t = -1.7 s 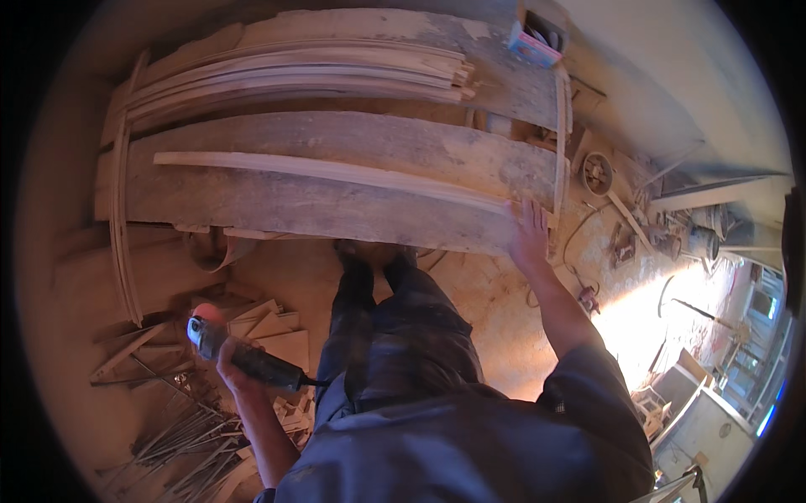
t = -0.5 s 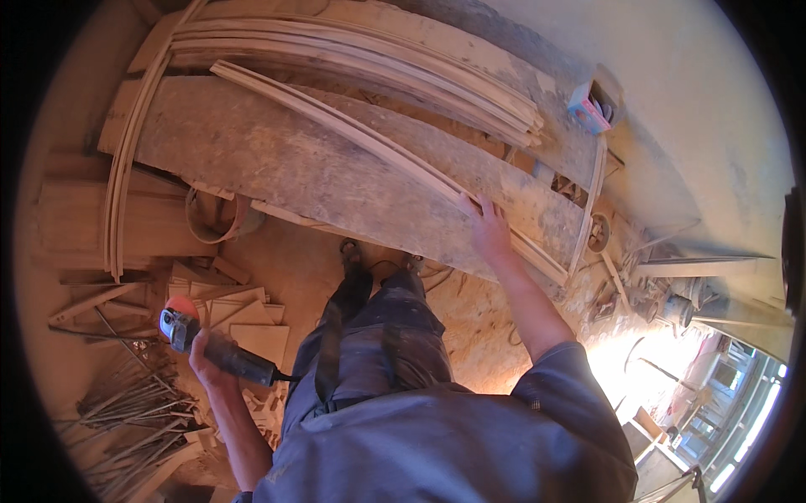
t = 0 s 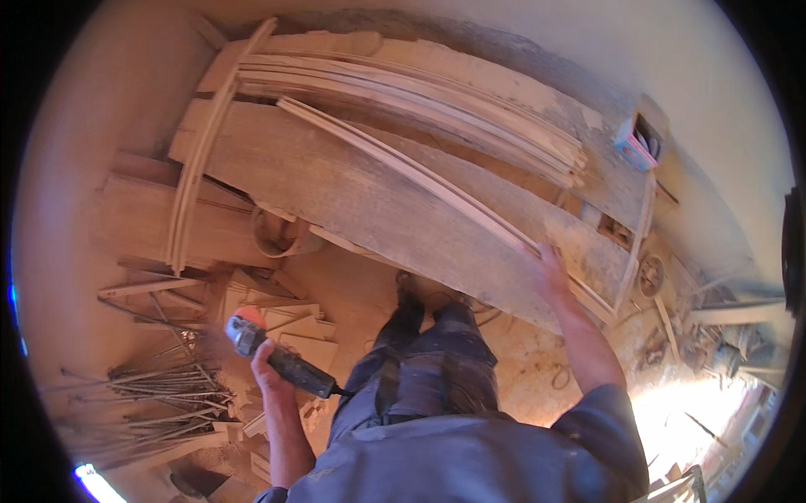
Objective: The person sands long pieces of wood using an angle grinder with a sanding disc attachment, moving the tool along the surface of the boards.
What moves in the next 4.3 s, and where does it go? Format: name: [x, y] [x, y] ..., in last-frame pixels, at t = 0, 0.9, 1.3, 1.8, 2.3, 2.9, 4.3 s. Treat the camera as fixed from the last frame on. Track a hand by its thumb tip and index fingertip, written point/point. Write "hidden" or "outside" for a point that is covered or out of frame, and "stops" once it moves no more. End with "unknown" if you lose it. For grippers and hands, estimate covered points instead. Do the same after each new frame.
angle grinder with orange sanding disc: [275, 357] [275, 273] [238, 235] [207, 275] [202, 293] [204, 326] [205, 261]
long grooved wooden rail: [456, 200] [388, 152] [337, 130] [272, 143] [116, 151] [152, 140] [190, 104]
left hand: [267, 343]/[273, 342] [276, 261]/[283, 264] [240, 227]/[245, 230] [207, 263]/[212, 265] [198, 290]/[204, 288] [194, 317]/[206, 316] [197, 244]/[203, 248]
right hand: [535, 264]/[521, 248] [497, 229]/[477, 201] [446, 189]/[429, 166] [424, 186]/[423, 174] [220, 125]/[210, 124] [208, 132]/[200, 129] [417, 219]/[421, 201]

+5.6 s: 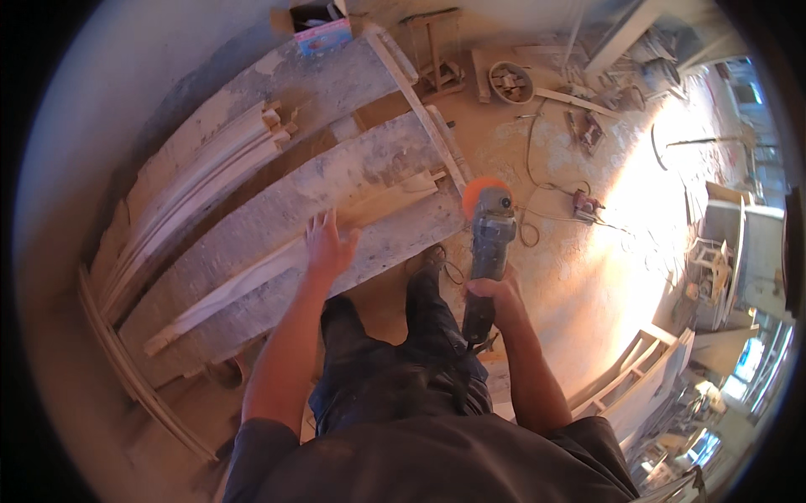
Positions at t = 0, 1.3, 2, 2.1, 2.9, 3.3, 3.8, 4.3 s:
angle grinder with orange sanding disc: [486, 262] [480, 232] [496, 232] [496, 230] [485, 217] [487, 217] [503, 219] [517, 236]
long wooden rail with mortises and tenons: [309, 246] [315, 249] [316, 247] [316, 248] [313, 242] [312, 242] [312, 244] [324, 238]
left hand: [352, 232]/[334, 208] [367, 238]/[353, 222] [363, 241]/[350, 211] [361, 242]/[350, 211] [358, 241]/[351, 208] [357, 240]/[350, 206] [354, 239]/[351, 206] [376, 234]/[374, 205]
right hand: [474, 286]/[472, 269] [475, 253]/[469, 238] [494, 258]/[486, 242] [493, 256]/[486, 239] [488, 244]/[480, 226] [489, 245]/[482, 226] [506, 243]/[495, 229] [516, 258]/[506, 247]

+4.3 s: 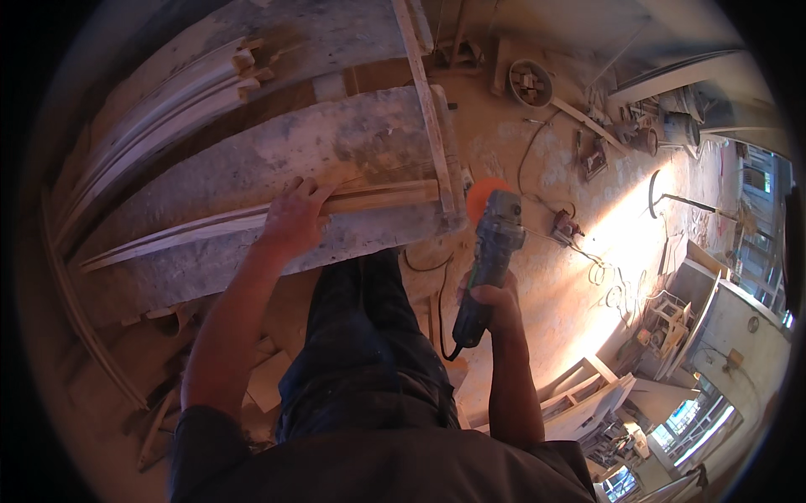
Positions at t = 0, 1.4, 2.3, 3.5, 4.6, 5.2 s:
angle grinder with orange sanding disc: [487, 264] [468, 264] [474, 233] [488, 225] [480, 379] [490, 339]
long wooden rail with mortises and tenons: [267, 215] [276, 207] [273, 195] [273, 196] [240, 198] hidden
left hand: [327, 221]/[331, 186] [356, 207]/[358, 170] [329, 197]/[344, 165] [328, 198]/[342, 167] [132, 227]/[127, 220] unknown
right hand: [479, 292]/[471, 272] [455, 284]/[453, 264] [461, 265]/[460, 240] [479, 258]/[478, 235] [475, 391]/[478, 366] [497, 350]/[495, 330]

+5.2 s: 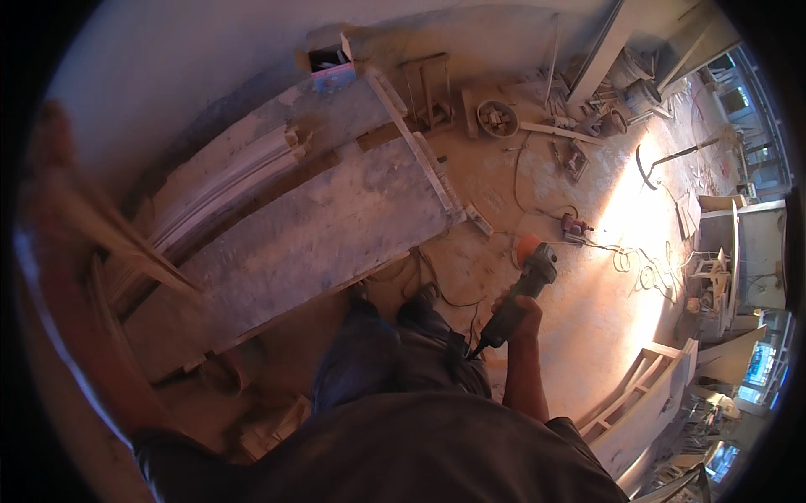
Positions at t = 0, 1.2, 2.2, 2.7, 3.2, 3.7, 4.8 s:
angle grinder with orange sanding disc: [516, 296] [492, 233] [490, 239] [488, 225] [491, 226] [494, 223] [480, 212]
long wooden rail with mortises and tenons: [126, 241] [347, 240] [346, 239] [346, 234] [344, 230] [344, 229] [335, 212]
left hand: [107, 166]/[98, 146] [399, 237]/[396, 215] [399, 241]/[397, 214] [396, 233]/[396, 207] [395, 228]/[392, 206] [395, 227]/[391, 204] [395, 207]/[388, 184]
right hand: [524, 301]/[518, 289] [490, 245]/[486, 238] [485, 249]/[482, 248] [486, 239]/[479, 236] [488, 247]/[485, 238] [491, 243]/[487, 231] [477, 227]/[473, 220]

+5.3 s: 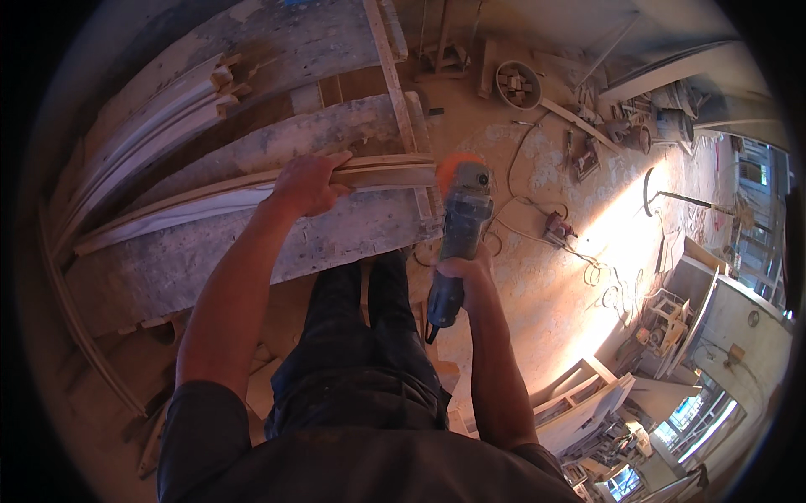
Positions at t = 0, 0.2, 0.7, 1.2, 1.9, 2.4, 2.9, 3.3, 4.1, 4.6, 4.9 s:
angle grinder with orange sanding disc: [457, 240] [460, 254] [467, 231] [469, 222] [482, 248] [482, 283] [452, 287] [448, 296] [219, 294] [259, 285] [177, 301]
long wooden rail with mortises and tenons: [258, 192] [259, 192] [259, 183] [257, 186] [260, 189] [250, 213] [246, 207] [259, 214] [238, 223] stops
left hand: [347, 193]/[346, 154] [346, 190]/[345, 153] [323, 189]/[336, 146] [320, 187]/[336, 145] [289, 196]/[304, 158] [253, 222]/[266, 190] [261, 223]/[279, 191] [259, 234]/[271, 194] [220, 293]/[227, 280] [269, 285]/[270, 278] [179, 296]/[185, 291]
right hand: [449, 268]/[444, 250] [451, 283]/[446, 260] [454, 263]/[453, 239] [455, 256]/[452, 232] [473, 276]/[468, 254] [473, 310]/[468, 287] [448, 317]/[444, 284] [438, 330]/[435, 297] [233, 327]/[229, 304] [268, 319]/[265, 303] [185, 331]/[183, 316]

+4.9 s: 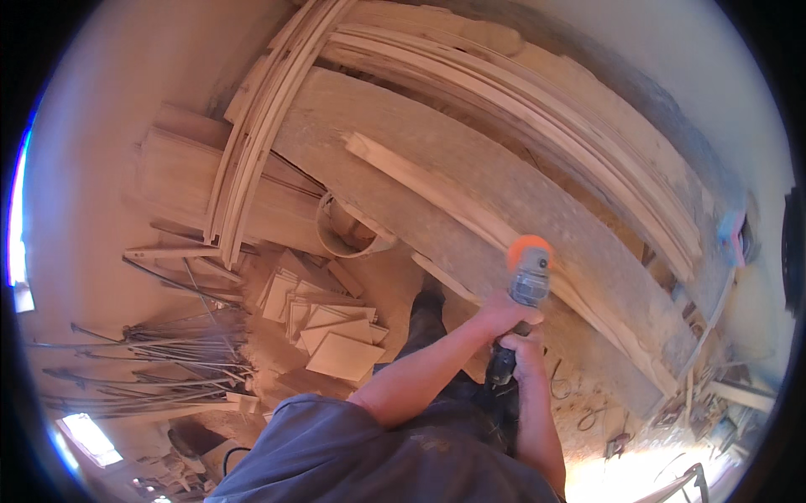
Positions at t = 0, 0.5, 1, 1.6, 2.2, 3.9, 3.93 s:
angle grinder with orange sanding disc: [519, 309] [364, 192] [360, 189] [449, 261] [583, 379] [442, 250] [425, 241]
left hand: [537, 316]/[529, 310] [372, 181]/[377, 186] [371, 178]/[373, 184] [465, 267]/[462, 266] [598, 391]/[588, 383] [455, 260]/[452, 259] [440, 246]/[439, 246]
right hand: [500, 338]/[505, 323] [364, 240]/[370, 233] [351, 232]/[359, 221] [418, 308]/[426, 301] [548, 400]/[548, 389] [417, 309]/[424, 293] [409, 299]/[414, 285]

